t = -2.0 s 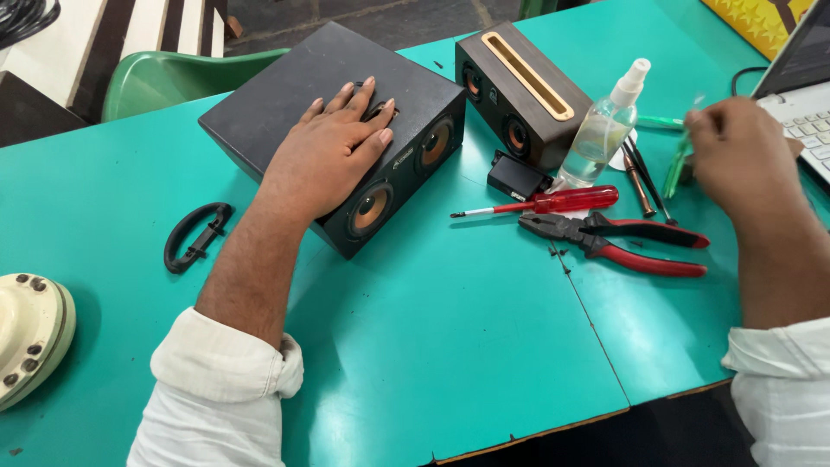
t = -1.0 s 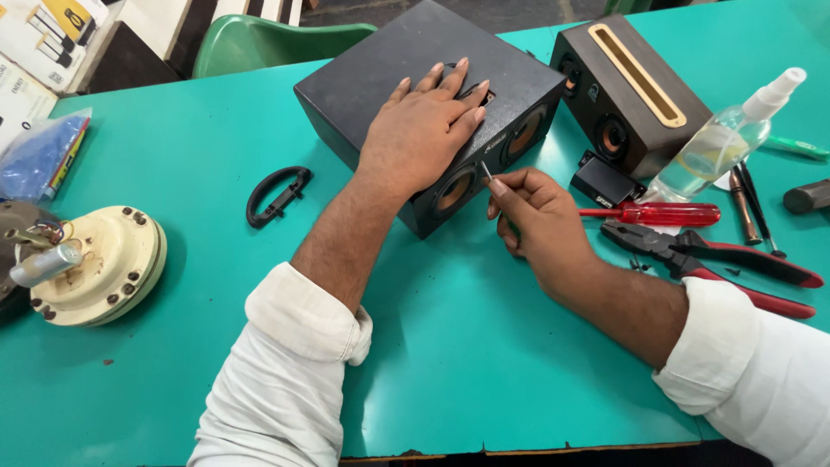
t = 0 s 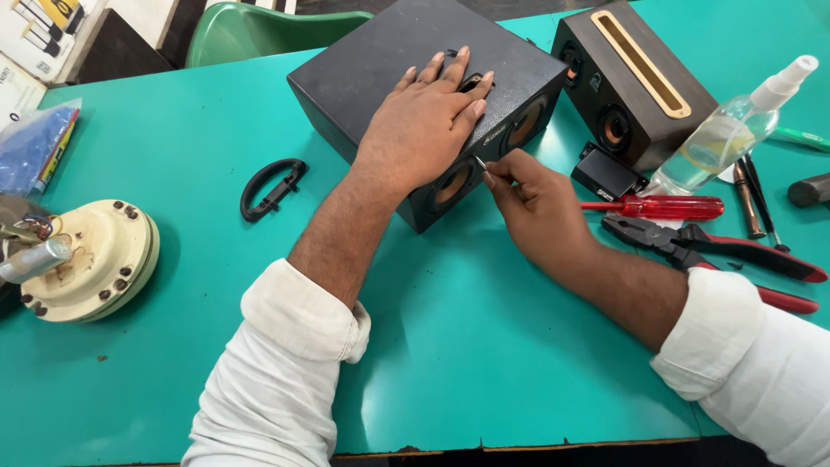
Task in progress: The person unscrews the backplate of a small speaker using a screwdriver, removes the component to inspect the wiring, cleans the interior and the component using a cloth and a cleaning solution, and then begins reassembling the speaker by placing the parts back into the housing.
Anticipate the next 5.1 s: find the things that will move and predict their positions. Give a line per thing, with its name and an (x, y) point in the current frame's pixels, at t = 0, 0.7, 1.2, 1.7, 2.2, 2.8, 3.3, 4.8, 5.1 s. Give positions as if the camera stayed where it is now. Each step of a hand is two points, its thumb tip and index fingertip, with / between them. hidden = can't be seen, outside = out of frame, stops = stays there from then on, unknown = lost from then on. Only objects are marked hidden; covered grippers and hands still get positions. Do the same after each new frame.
small green screwdriver: (494, 178) (512, 202) (486, 168) (481, 160) (509, 174) (503, 176) (497, 170) (497, 171) (478, 160)
left hand: (476, 105)/(485, 80) (477, 106)/(485, 80) (476, 110)/(484, 84) (473, 104)/(479, 77) (483, 126)/(476, 78) (473, 111)/(479, 78) (471, 108)/(478, 75) stops
right hand: (486, 179)/(487, 181) (487, 175)/(477, 184) (481, 171)/(475, 175) (493, 176)/(487, 159) (503, 180)/(492, 160) (501, 185)/(488, 163) (493, 176)/(484, 167) (484, 174)/(488, 171) (510, 191)/(487, 156)

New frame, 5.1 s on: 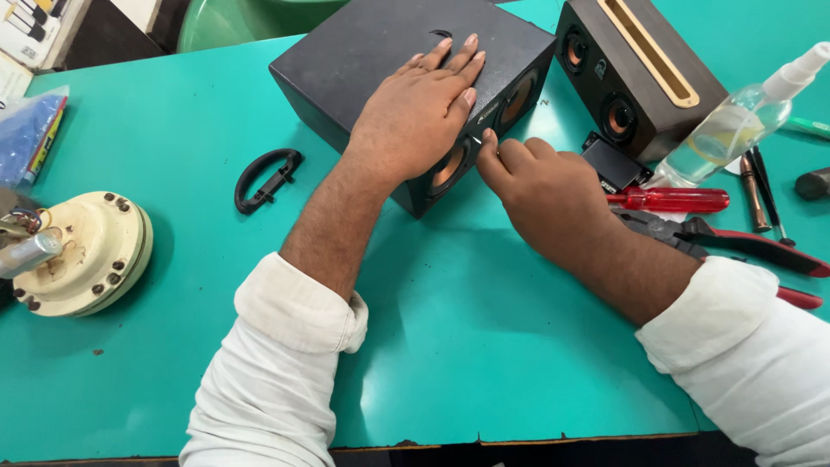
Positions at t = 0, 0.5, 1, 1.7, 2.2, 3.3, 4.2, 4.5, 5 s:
large black speaker box: (415, 93) (415, 93) (434, 104) (454, 135) (451, 121) (459, 141) (478, 146) (443, 143) (395, 132)
small green screwdriver: (481, 144) (555, 157) (576, 143) (582, 125) (606, 143) (642, 173) (631, 170) (597, 196) (586, 214)
left hand: (467, 90)/(477, 57) (472, 91)/(477, 61) (468, 168)/(447, 117) (345, 118)/(346, 89) (323, 113)/(334, 75) (296, 184)/(241, 44) (363, 234)/(244, 75) (306, 167)/(221, 58) (248, 107)/(236, 106)
right hand: (513, 176)/(490, 140) (543, 162)/(538, 144) (562, 145)/(566, 126) (570, 134)/(556, 147) (575, 166)/(570, 178) (596, 183)/(598, 180) (593, 175)/(592, 161) (566, 216)/(594, 196) (580, 227)/(575, 212)

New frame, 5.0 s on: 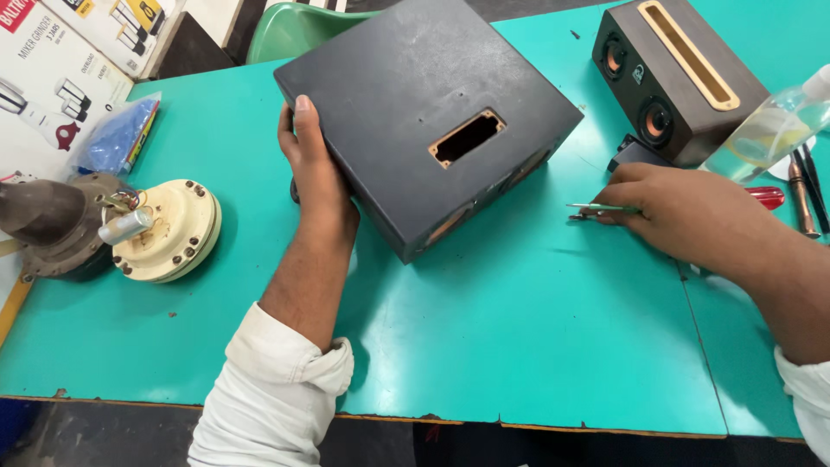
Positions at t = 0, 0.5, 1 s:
large black speaker box: (428, 127) (438, 133) (471, 122)
small green screwdriver: (612, 208) (622, 201) (620, 157)
left hand: (301, 103)/(291, 105) (327, 107)/(305, 125) (381, 112)/(321, 92)
right hand: (605, 220)/(601, 205) (613, 215)/(619, 201) (615, 169)/(617, 159)

